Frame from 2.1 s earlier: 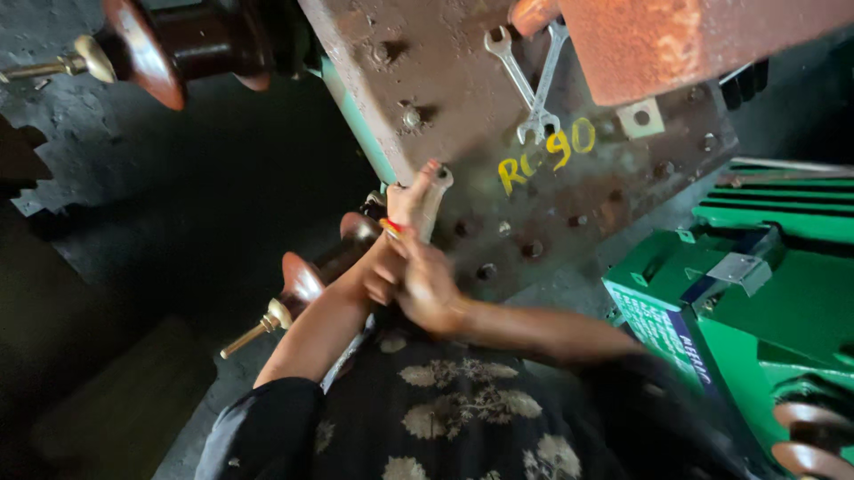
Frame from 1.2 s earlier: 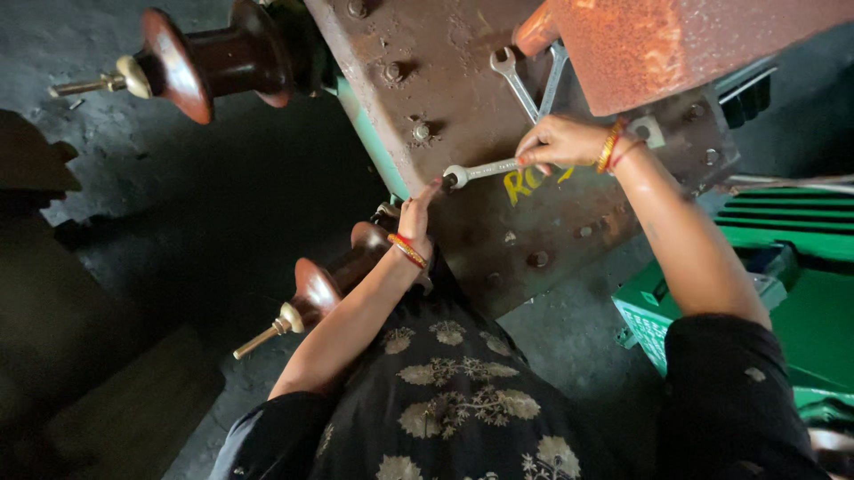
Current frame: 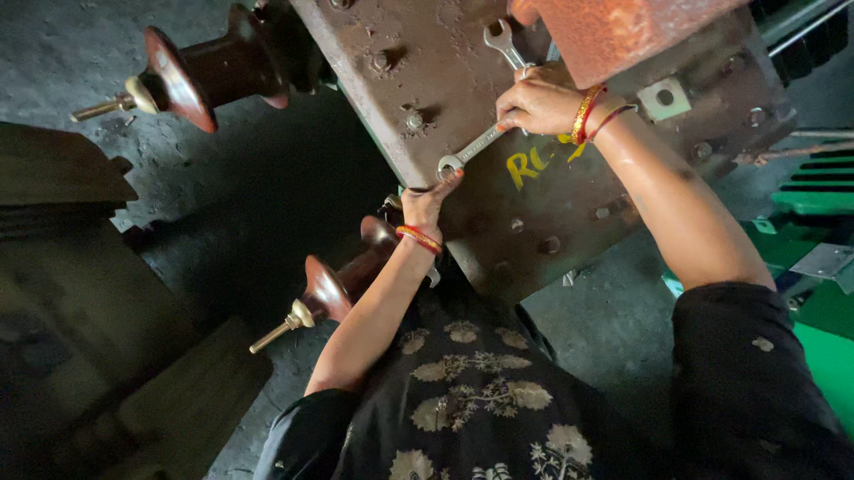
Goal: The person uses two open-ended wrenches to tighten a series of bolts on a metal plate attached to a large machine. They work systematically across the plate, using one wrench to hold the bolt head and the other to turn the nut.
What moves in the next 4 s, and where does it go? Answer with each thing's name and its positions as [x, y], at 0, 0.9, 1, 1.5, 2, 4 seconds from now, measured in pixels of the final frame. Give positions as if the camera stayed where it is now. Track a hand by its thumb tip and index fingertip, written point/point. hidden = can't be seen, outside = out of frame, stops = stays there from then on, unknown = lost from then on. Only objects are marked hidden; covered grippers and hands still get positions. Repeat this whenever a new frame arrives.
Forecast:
silver open-ended wrench: [486, 139] [476, 135] [480, 145] [485, 180] [573, 148] [475, 151]
second silver open-ended wrench: [427, 241] [408, 221] [408, 222] [422, 222] [434, 241] hidden
hex-head bolt: [448, 169] [425, 147] [427, 144] [443, 152] [459, 175] hidden
left hand: [458, 176]/[445, 166] [420, 134]/[417, 133] [423, 130]/[422, 123] [428, 141]/[433, 139] [453, 167]/[452, 167] [438, 110]/[447, 102]
right hand: [504, 125]/[508, 123] [472, 145]/[501, 127] [479, 152]/[504, 141] [494, 191]/[523, 198] [582, 158]/[614, 156] [486, 166]/[512, 169]

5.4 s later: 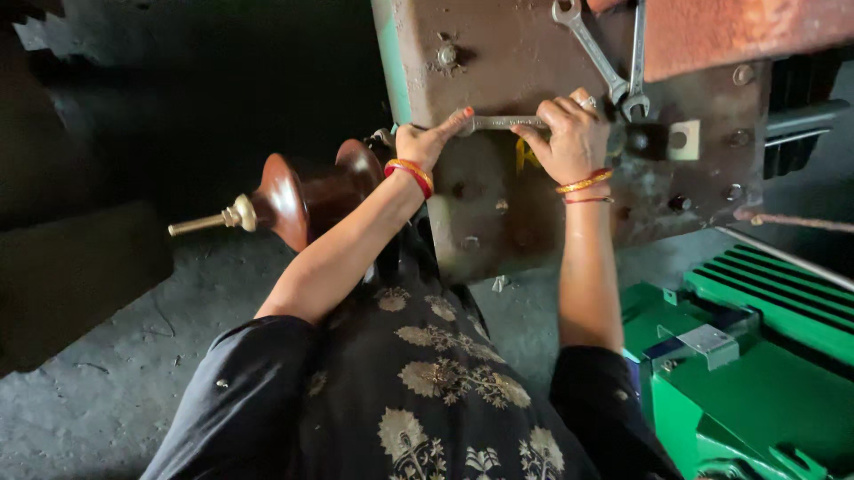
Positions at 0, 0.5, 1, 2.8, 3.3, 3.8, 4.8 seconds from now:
silver open-ended wrench: [514, 123] [505, 107] [490, 149] hidden hidden hidden [531, 167]
hex-head bolt: [463, 125] [459, 96] [466, 113] hidden hidden hidden [457, 123]
left hand: [464, 115]/[454, 122] [464, 74]/[449, 80] [458, 89]/[473, 75] unknown
right hand: [509, 128]/[546, 128] [500, 112]/[536, 123] [485, 167]/[515, 185] unknown

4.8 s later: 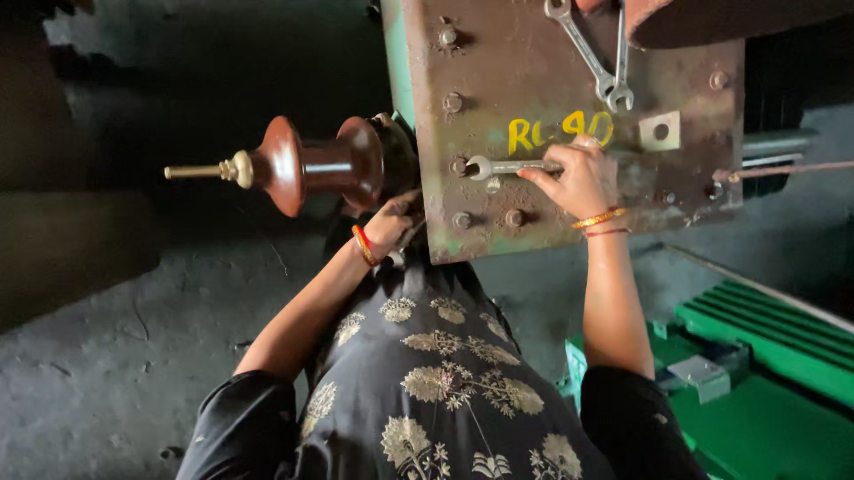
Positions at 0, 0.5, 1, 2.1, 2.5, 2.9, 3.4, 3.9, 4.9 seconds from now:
silver open-ended wrench: [523, 168] [510, 156] [511, 212] [468, 226] [420, 180] [498, 132] [473, 229] [423, 142] [431, 211]
left hand: [419, 223]/[438, 195] [427, 210]/[447, 178] [448, 206]/[456, 182] [464, 203]/[477, 193] [459, 201]/[472, 195] [450, 201]/[464, 193] [444, 197]/[459, 192] [442, 192]/[455, 187] [410, 176]/[438, 175]
right hand: [521, 175]/[551, 168] [504, 166]/[528, 149] [517, 239]/[531, 220] [449, 284]/[445, 266] [357, 197]/[360, 190] [494, 76]/[514, 74] [484, 275]/[468, 263] [352, 140]/[366, 133] [375, 258]/[365, 246]

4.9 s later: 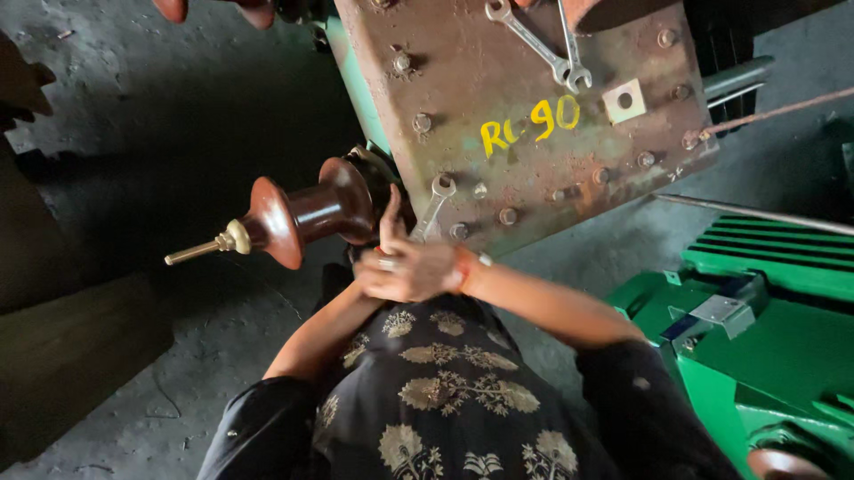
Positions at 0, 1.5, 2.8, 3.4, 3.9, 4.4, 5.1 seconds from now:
silver open-ended wrench: [426, 227] [418, 143] [551, 152] [512, 150] [468, 141] [463, 145] [473, 207]
second silver open-ended wrench: hidden hidden hidden [433, 241] [426, 243] [417, 242] [412, 232]
left hand: [396, 196]/[422, 188] [405, 182]/[436, 177] [445, 201]/[460, 182] [467, 189]/[459, 181] [455, 185]/[446, 182] [439, 176]/[430, 181] [436, 163]/[398, 170]
right hand: [384, 286]/[372, 276] [363, 106]/[362, 97] [571, 136]/[602, 159] [514, 135]/[556, 127] [462, 135]/[494, 91] [457, 126]/[489, 115] [473, 222]/[500, 234]

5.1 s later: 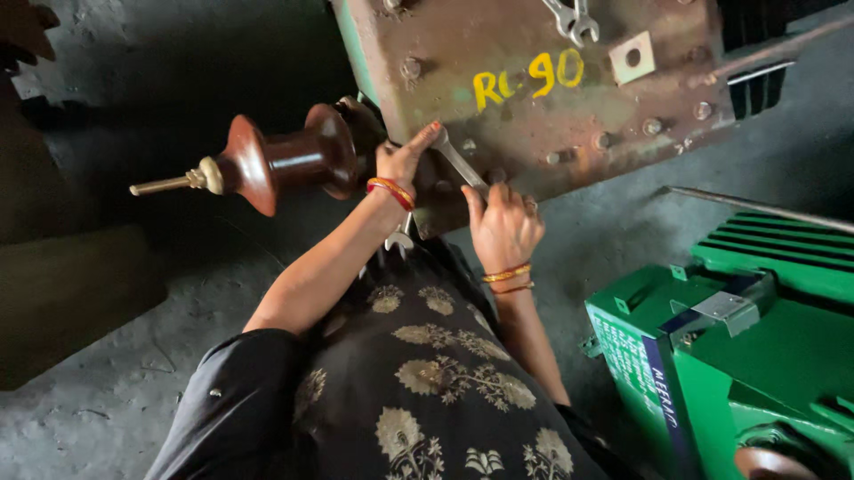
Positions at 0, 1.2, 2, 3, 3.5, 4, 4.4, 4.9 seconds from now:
silver open-ended wrench: [467, 172] [475, 131] [503, 148] [473, 113] [471, 102] [481, 140] [561, 110] [512, 199]
second silver open-ended wrench: [407, 200] [407, 209] [418, 201] [401, 207] [392, 184] [409, 188] [425, 204] [437, 218]
hex-head bolt: [436, 136] [429, 140] [446, 142] [431, 138] [421, 117] [436, 125] [438, 138] [438, 138]
left hand: [435, 128]/[398, 136] [433, 141]/[426, 142] [439, 142]/[446, 143] [425, 136]/[413, 139] [414, 110]/[399, 117] [428, 113]/[434, 111] [410, 148]/[451, 148] [428, 164]/[459, 164]
right hand: [466, 188]/[493, 202] [478, 132]/[514, 129] [502, 155]/[538, 159] [470, 129]/[487, 99] [455, 121]/[494, 104] [473, 146]/[507, 156] [557, 149]/[567, 163] [528, 218]/[524, 231]

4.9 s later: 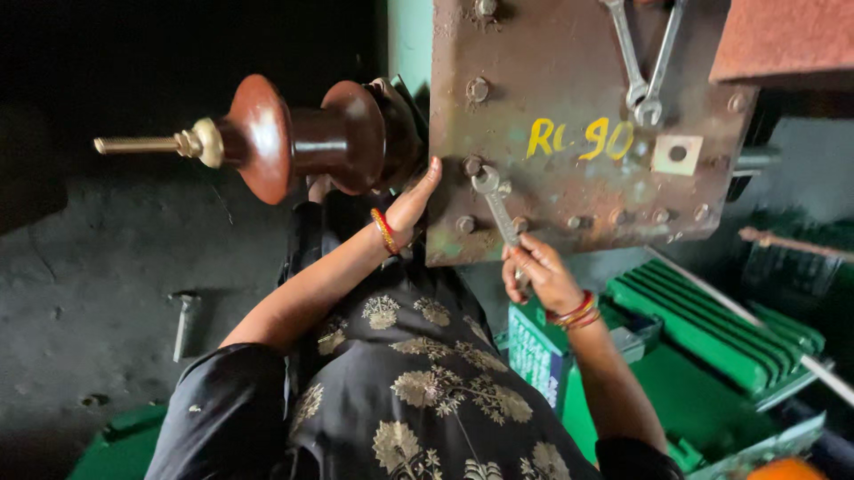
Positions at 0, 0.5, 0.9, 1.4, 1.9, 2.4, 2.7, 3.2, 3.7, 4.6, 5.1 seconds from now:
silver open-ended wrench: [504, 224] [462, 228] [477, 246] [354, 209] [505, 241] [524, 159] [506, 152] [508, 152] [506, 133] [512, 155] [509, 166]
second silver open-ended wrench: [424, 217] [412, 230] [412, 237] [410, 245] [409, 252] [401, 234] [400, 230] [402, 220] [390, 201] [407, 190] [407, 199]
left hand: [434, 162]/[460, 166] [410, 159]/[447, 164] [439, 179]/[473, 191] [459, 204]/[479, 219] [425, 198]/[444, 203] [451, 178]/[446, 177] [408, 153]/[430, 150] [436, 154]/[427, 148] [416, 114]/[429, 112] [435, 103]/[452, 119] [414, 136]/[441, 141]
right hand: [515, 248]/[506, 257] [456, 247]/[449, 279] [471, 262]/[465, 309] [322, 222]/[307, 262] [506, 258]/[497, 265] [547, 161]/[551, 151] [520, 153]/[525, 142] [505, 157]/[539, 141] [494, 147]/[537, 134] [501, 159]/[535, 178] [499, 171]/[538, 187]

